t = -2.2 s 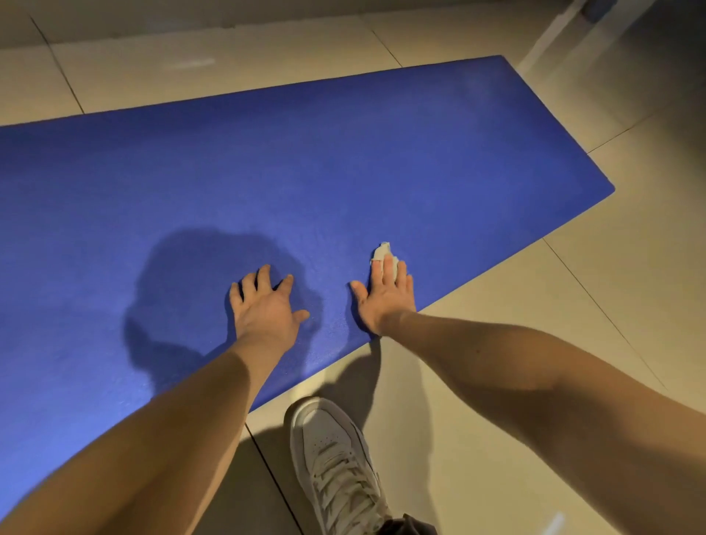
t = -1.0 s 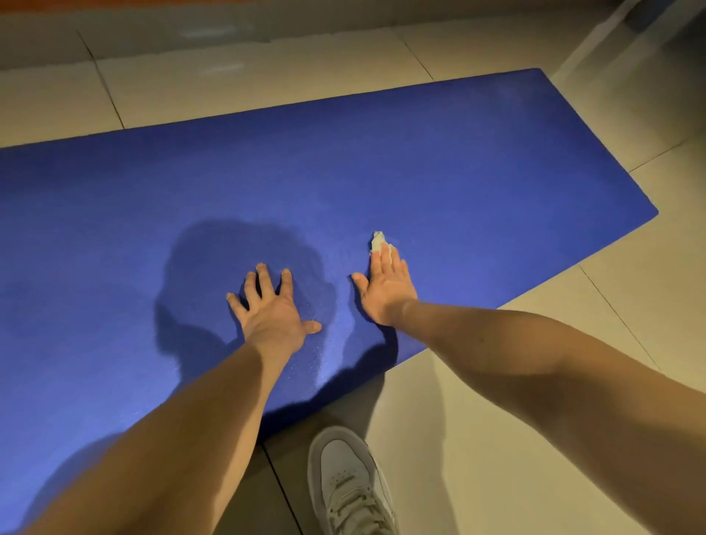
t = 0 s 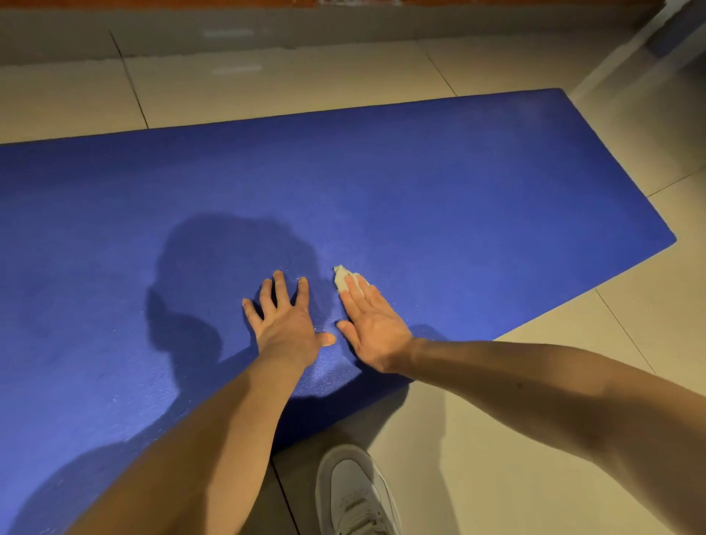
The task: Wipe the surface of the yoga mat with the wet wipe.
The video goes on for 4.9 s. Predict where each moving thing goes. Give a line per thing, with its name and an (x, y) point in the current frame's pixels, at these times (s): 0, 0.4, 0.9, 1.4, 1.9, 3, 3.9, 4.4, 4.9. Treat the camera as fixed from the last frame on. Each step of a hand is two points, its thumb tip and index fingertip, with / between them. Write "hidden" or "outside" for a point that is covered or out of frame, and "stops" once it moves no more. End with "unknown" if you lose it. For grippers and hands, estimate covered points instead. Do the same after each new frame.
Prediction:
white wet wipe: (346, 280) (365, 241) (368, 217) (343, 217) (315, 224) (297, 192) (323, 143) (307, 134) (270, 129)
left hand: (336, 330)/(301, 273) (331, 323)/(302, 273) (307, 288)/(272, 240) (307, 285)/(273, 238) (282, 258)/(265, 236) (276, 237)/(233, 198) (277, 240)/(225, 185) stops
right hand: (340, 320)/(343, 278) (342, 274)/(361, 240) (349, 246)/(366, 217) (332, 251)/(342, 215) (309, 263)/(314, 226) (283, 230)/(297, 196) (309, 168)/(323, 147) (300, 165)/(307, 136) (274, 158)/(272, 127)

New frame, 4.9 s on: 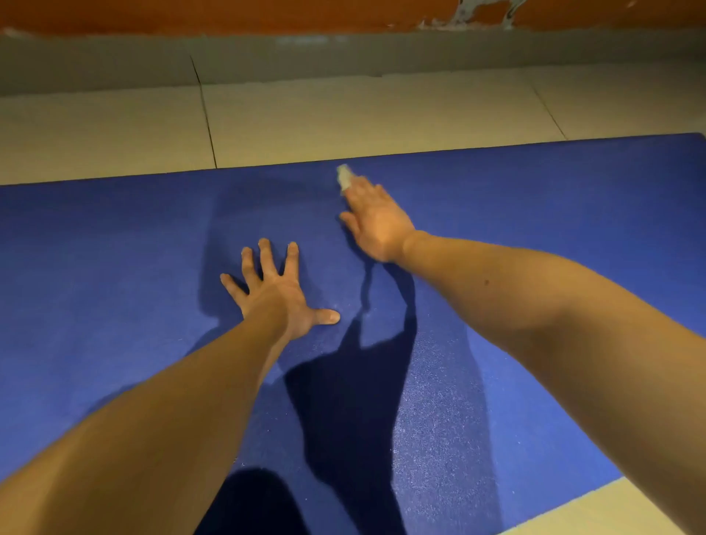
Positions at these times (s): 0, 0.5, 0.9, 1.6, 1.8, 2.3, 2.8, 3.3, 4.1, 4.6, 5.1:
white wet wipe: (346, 179) (301, 166) (336, 157) (325, 192) (323, 204) (324, 225) (321, 256) (380, 264) (318, 331) (356, 335) (417, 329)
left hand: (342, 314)/(290, 242) (341, 313)/(290, 240) (340, 313)/(289, 241) (340, 312)/(288, 241) (340, 312)/(288, 241) (338, 314)/(287, 246) (308, 331)/(273, 277) (315, 348)/(271, 291) (313, 392)/(273, 336) (318, 417)/(270, 359) (319, 458)/(269, 388)
right hand: (347, 212)/(350, 175) (291, 201)/(302, 171) (314, 188)/(338, 161) (310, 225)/(325, 189) (326, 235)/(323, 195) (325, 261)/(323, 217) (305, 301)/(326, 255) (352, 299)/(379, 264) (313, 372)/(322, 329) (335, 383)/(354, 335) (386, 366)/(412, 334)

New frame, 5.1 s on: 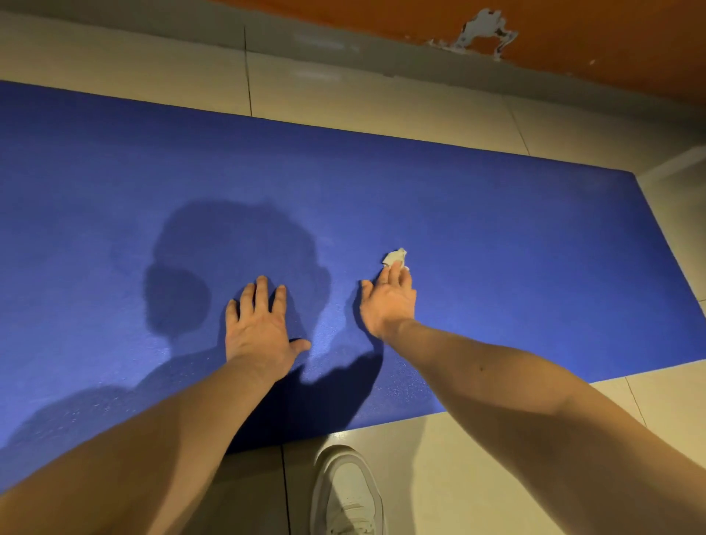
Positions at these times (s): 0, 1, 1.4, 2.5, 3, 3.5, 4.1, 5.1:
white wet wipe: (395, 260) (375, 302) (340, 330) (427, 371) (429, 382) (335, 395) (388, 387) (315, 397)
left hand: (310, 333)/(279, 278) (311, 349)/(274, 289) (305, 368)/(270, 314) (295, 392)/(265, 339) (294, 394)/(264, 341) (293, 394)/(265, 340) (290, 392)/(264, 341) (305, 385)/(310, 371)
right hand: (368, 282)/(390, 267) (371, 339)/(376, 300) (326, 373)/(340, 339) (415, 404)/(412, 396) (444, 410)/(432, 405) (351, 416)/(339, 411) (408, 416)/(399, 420) (338, 396)/(333, 401)

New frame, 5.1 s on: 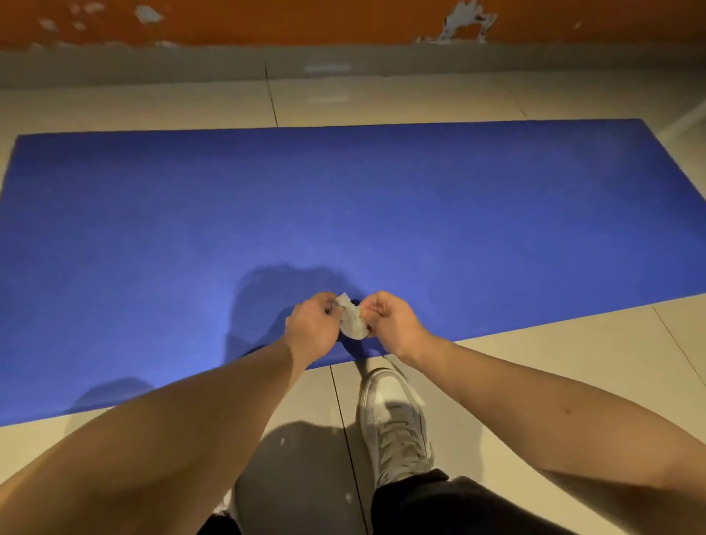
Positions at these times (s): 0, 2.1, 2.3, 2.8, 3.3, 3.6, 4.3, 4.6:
white wet wipe: (351, 317) (344, 315) (383, 315) (397, 332) (326, 339) (388, 323) (387, 299) (375, 295)
left hand: (342, 306)/(345, 299) (285, 337)/(283, 339) (286, 338)/(277, 345) (313, 336)/(301, 294) (316, 336)/(302, 289) (306, 328)/(302, 286) (306, 328)/(292, 278) (306, 328)/(292, 278)
right hand: (368, 316)/(364, 317) (357, 312)/(355, 305) (388, 315)/(386, 313) (395, 337)/(390, 342) (327, 346)/(334, 351) (394, 321)/(400, 330) (391, 296)/(396, 303) (360, 316)/(374, 295)

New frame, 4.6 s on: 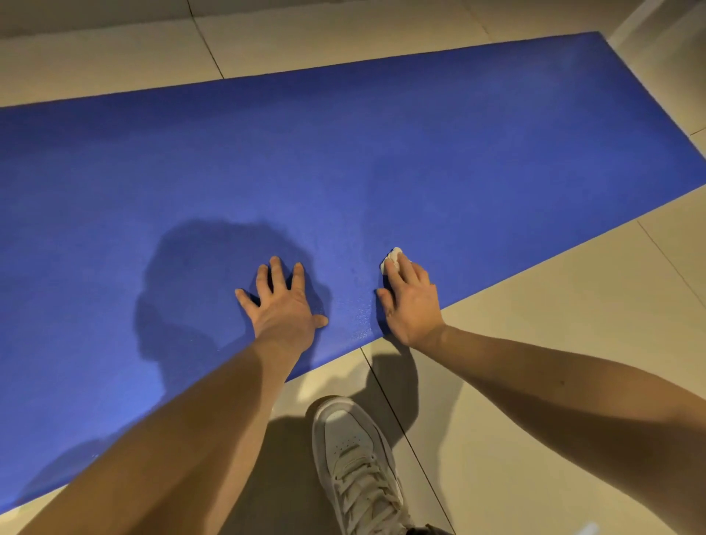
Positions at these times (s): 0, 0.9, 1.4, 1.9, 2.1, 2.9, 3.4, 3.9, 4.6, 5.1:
white wet wipe: (392, 260) (399, 242) (388, 232) (353, 239) (381, 213) (321, 231) (317, 210) (350, 168) (325, 163) (295, 190)
left hand: (324, 312)/(295, 259) (324, 312)/(295, 260) (304, 289)/(262, 241) (304, 287)/(260, 237) (304, 288)/(260, 236) (305, 285)/(261, 234) (268, 236)/(237, 208) (270, 232)/(236, 195) (269, 231)/(237, 194) (267, 224)/(235, 194)
right hand: (382, 287)/(390, 261) (382, 262)/(402, 237) (370, 259)/(384, 231) (346, 274)/(352, 240) (355, 236)/(378, 211) (307, 268)/(316, 235) (298, 245)/(316, 214) (326, 186)/(350, 167) (298, 189)/(322, 165) (268, 220)/(281, 192)

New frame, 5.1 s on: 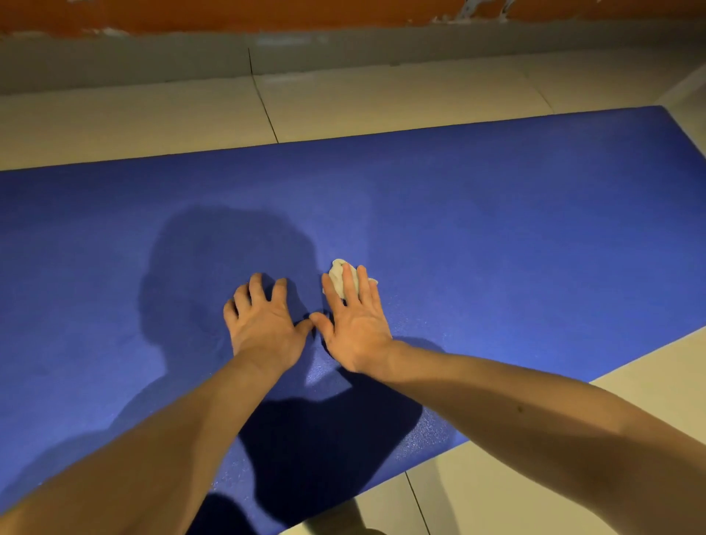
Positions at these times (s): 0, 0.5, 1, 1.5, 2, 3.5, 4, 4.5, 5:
white wet wipe: (345, 278) (350, 239) (366, 209) (373, 189) (309, 214) (341, 138) (290, 140) (261, 163) (285, 202)
left hand: (312, 313)/(281, 275) (290, 272)/(246, 220) stops
right hand: (315, 314)/(328, 274) (322, 271)/(345, 239) (339, 235)/(361, 210) (350, 211)/(370, 187) (292, 254)/(300, 220) (319, 160)/(339, 137) (277, 166)/(290, 137) (257, 200)/(256, 158) (285, 238)/(282, 197)

